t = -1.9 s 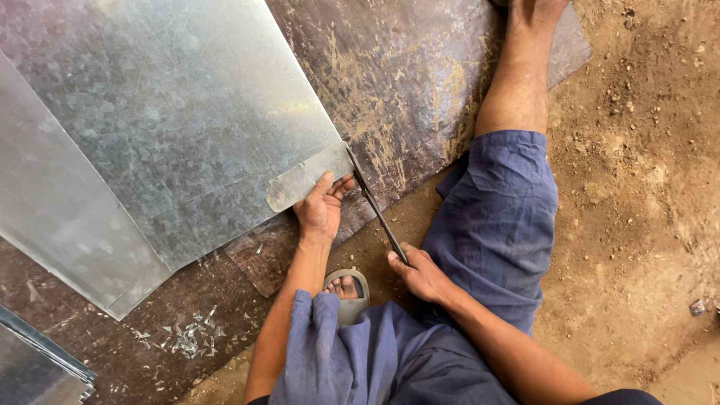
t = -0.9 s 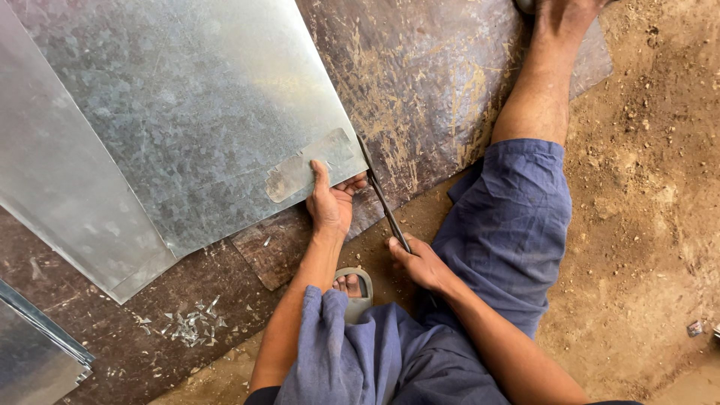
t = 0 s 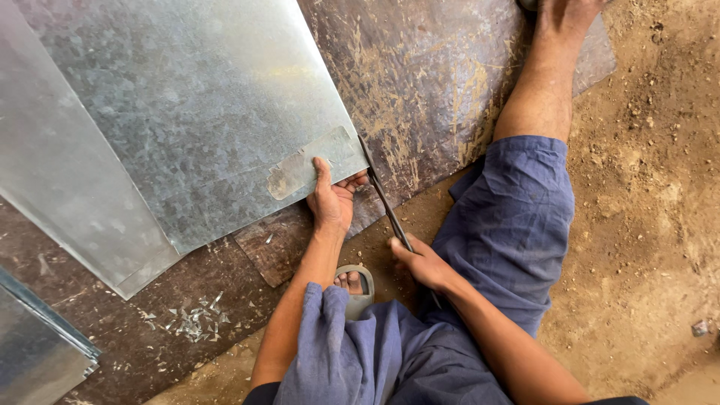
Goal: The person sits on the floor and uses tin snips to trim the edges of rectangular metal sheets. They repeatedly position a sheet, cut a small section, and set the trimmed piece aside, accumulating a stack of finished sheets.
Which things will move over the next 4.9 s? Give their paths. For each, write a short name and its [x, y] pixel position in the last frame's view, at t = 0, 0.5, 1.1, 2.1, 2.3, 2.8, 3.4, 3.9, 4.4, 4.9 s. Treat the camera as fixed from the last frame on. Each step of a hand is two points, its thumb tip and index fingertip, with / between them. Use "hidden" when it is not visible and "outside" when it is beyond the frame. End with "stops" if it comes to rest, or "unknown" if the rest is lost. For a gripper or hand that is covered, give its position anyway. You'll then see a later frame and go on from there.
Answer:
long black tin snips: [386, 205] [392, 193] [370, 224] [354, 223] [350, 244] [393, 159] [395, 151] stops
small notched metal template: [311, 164] [256, 219] [242, 212] [243, 213] [241, 211] [224, 207] [276, 223] [300, 224] stops
spangled galvanized metal sheet: [197, 96] [183, 108] [231, 147] [232, 161] [232, 148] [231, 99] [275, 82] [280, 46] [100, 76] outside
left hand: [317, 160]/[337, 152] [274, 215]/[256, 194] [253, 214]/[258, 213] [255, 214]/[259, 210] [251, 212]/[255, 209] [231, 203]/[232, 197] [283, 222]/[287, 227] [280, 172]/[246, 141] [219, 173]/[235, 162] [59, 291]/[75, 295]
right hand: [394, 244]/[392, 253] [416, 229]/[406, 220] [415, 222]/[418, 213] [404, 212]/[410, 206] [404, 247]/[405, 238] [399, 179]/[420, 181] [366, 126]/[363, 132] [387, 116]/[378, 92] [368, 221]/[353, 209] [441, 158]/[431, 158]

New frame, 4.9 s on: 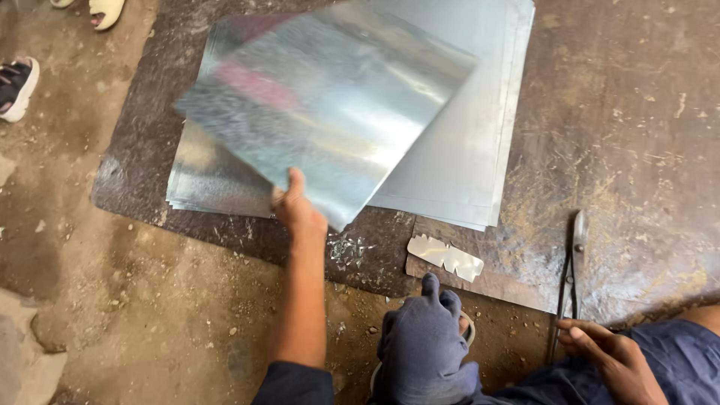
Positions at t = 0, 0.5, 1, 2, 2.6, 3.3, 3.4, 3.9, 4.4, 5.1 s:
small notched metal template: [446, 258] [446, 258] [446, 258] [469, 263] [508, 271] [504, 269] [508, 267] [513, 269] [433, 215] [422, 193]
spangled galvanized metal sheet: [328, 107] [267, 123] [241, 103] [265, 115] stops
dull grey metal sheet: [461, 141] [461, 141] [461, 141] [461, 141] [461, 141] [461, 141] [461, 141] [461, 141] [461, 141] [414, 105]
left hand: [296, 169]/[287, 180] [277, 233]/[267, 243] [238, 200]/[211, 209] [397, 230]/[398, 225] [426, 249]/[431, 240] [349, 242]/[348, 241] [331, 242]/[331, 241] [361, 247]/[349, 239] [419, 220]/[417, 216] [409, 194]/[403, 176]
right hand: [576, 332]/[563, 325] [576, 346]/[563, 343] [625, 366]/[611, 361] [481, 294]/[494, 297] [505, 295]/[515, 301] [504, 294]/[517, 298] [508, 293]/[522, 300] [514, 290]/[522, 289] [481, 249]/[485, 240] [510, 209]/[508, 210]

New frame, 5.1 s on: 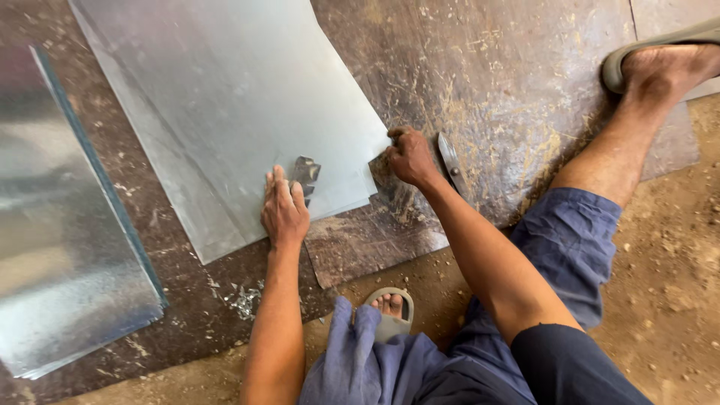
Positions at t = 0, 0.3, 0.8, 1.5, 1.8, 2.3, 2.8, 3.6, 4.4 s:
long black tin snips: [452, 169] [452, 169] [452, 169] [452, 169] [452, 169] [452, 169] [452, 169] [454, 203] [442, 230]
small notched metal template: [302, 182] [290, 192] [360, 220] [368, 223] [367, 225] [369, 225] [366, 223] [348, 232] [352, 200]
dull grey metal sheet: [231, 96] [230, 92] [275, 141] [271, 153] [272, 156] [272, 156] [271, 143] [282, 138] [256, 115]
left hand: [295, 184]/[279, 168] [284, 190]/[272, 175] [353, 212]/[357, 199] [362, 245]/[365, 228] [360, 245]/[365, 230] [362, 243]/[367, 230] [386, 253]/[380, 238] [364, 228]/[361, 216] [367, 199]/[367, 192]
right hand: [392, 142]/[391, 143] [370, 144]/[375, 146] [388, 229]/[389, 214] [392, 233]/[392, 214] [392, 234]/[394, 214] [393, 234]/[396, 215] [393, 216]/[395, 213] [450, 231]/[460, 224] [437, 274]/[436, 281]

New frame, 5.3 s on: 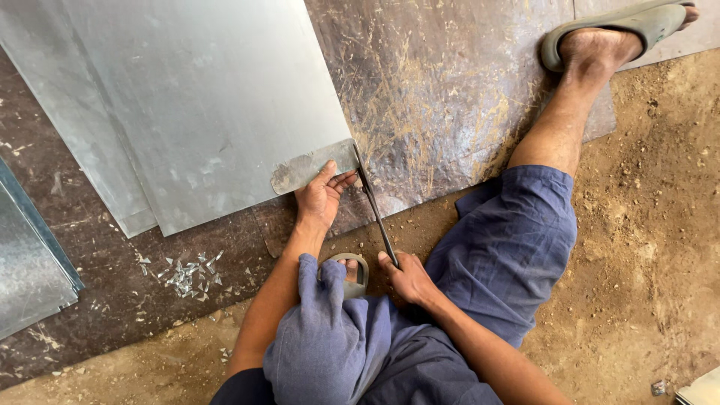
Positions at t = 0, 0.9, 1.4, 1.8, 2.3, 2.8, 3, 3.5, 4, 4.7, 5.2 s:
long black tin snips: [374, 206] [372, 200] [388, 220] [400, 206] [353, 206] [341, 203] [339, 198] [345, 230] [417, 131] [428, 145] [428, 145]
small notched metal template: [314, 166] [300, 159] [292, 160] [237, 185] [229, 180] [229, 182] [229, 181] [227, 179] [256, 163] [313, 165] [294, 176]
dull grey metal sheet: [202, 90] [208, 97] [198, 91] [208, 91] [249, 106] [255, 119] [256, 119] [250, 105] [277, 31] [302, 31] [319, 28]
left hand: [330, 165]/[334, 162] [307, 155]/[333, 152] [306, 155]/[312, 148] [259, 187]/[247, 177] [248, 183]/[257, 198] [252, 186]/[260, 201] [252, 186]/[259, 201] [251, 179]/[257, 192] [272, 151]/[280, 153] [318, 151]/[320, 159] [320, 165]/[325, 174]
right hand: [381, 254]/[391, 267] [378, 245]/[386, 260] [400, 263]/[392, 270] [432, 237]/[426, 229] [406, 212]/[413, 215] [403, 204]/[411, 204] [401, 194]/[421, 189] [404, 259]/[415, 263] [410, 131]/[415, 135] [372, 138]/[375, 135] [320, 167]/[318, 158]

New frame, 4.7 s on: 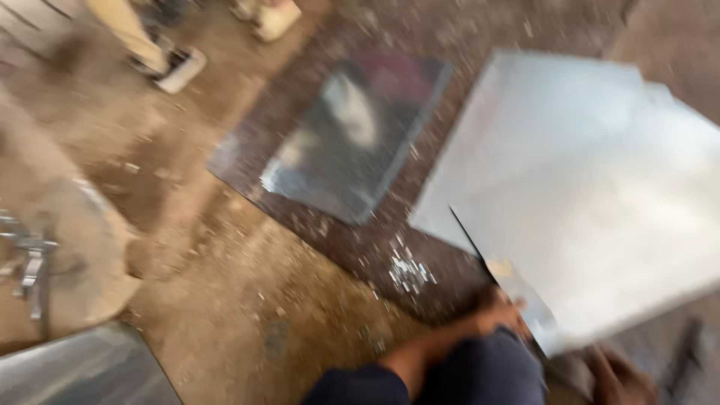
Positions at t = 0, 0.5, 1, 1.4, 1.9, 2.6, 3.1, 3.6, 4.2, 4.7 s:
small notched metal template: [522, 298] [508, 290] [474, 302] [503, 323] [503, 323] [506, 332] [560, 327] [543, 331] [543, 330] [549, 334]
dull grey metal sheet: [608, 219] [626, 229] [585, 229] [635, 230] [525, 156] [516, 200] [509, 203] [502, 208] [499, 210] [539, 215]
left hand: [526, 294]/[517, 299] [516, 302]/[511, 312] [470, 303]/[472, 322] [505, 294]/[515, 262] [491, 248]/[500, 249] [470, 335]/[490, 318] [515, 327]/[535, 310] [493, 335]/[511, 331] [497, 336]/[509, 332] [525, 335]/[532, 339]
right hand: [583, 332]/[587, 334] [524, 304]/[527, 298] [558, 338]/[558, 335] [634, 363]/[648, 352] [602, 318]/[594, 310] [541, 330]/[540, 333] [517, 349]/[536, 336] [517, 354]/[530, 341] [517, 354]/[529, 341] [542, 361]/[553, 344]

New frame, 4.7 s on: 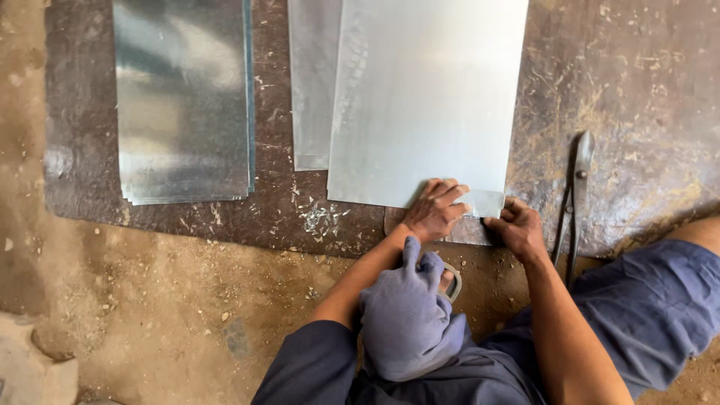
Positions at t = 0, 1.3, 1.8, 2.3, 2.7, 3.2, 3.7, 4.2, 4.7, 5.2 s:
long black tin snips: [575, 197] [580, 173] [600, 192] [491, 249] [493, 236] [492, 235] [493, 232] [492, 234] [518, 247] [487, 236]
small notched metal template: [470, 201] [463, 196] [465, 195] [458, 179] [455, 180] [456, 179] [450, 166] [449, 166] [420, 167] [381, 157]
dull grey metal sheet: [428, 90] [443, 84] [446, 77] [394, 79] [393, 84] [394, 85] [396, 91] [396, 93] [380, 82] [428, 110]
left hand: [461, 209]/[468, 209] [498, 191]/[497, 180] [492, 192]/[492, 186] [469, 189]/[474, 189] [465, 192]/[469, 194] [467, 193]/[469, 191] [454, 175]/[474, 183] [455, 176]/[474, 183] [428, 185]/[429, 169] [388, 173]/[394, 186]
right hand: [485, 221]/[490, 202] [526, 205]/[544, 214] [523, 214]/[520, 225] [469, 302]/[457, 304] [470, 287]/[466, 298] [470, 286]/[475, 312] [472, 275]/[470, 293] [472, 276]/[469, 292] [509, 299]/[504, 291] [523, 271]/[527, 274]

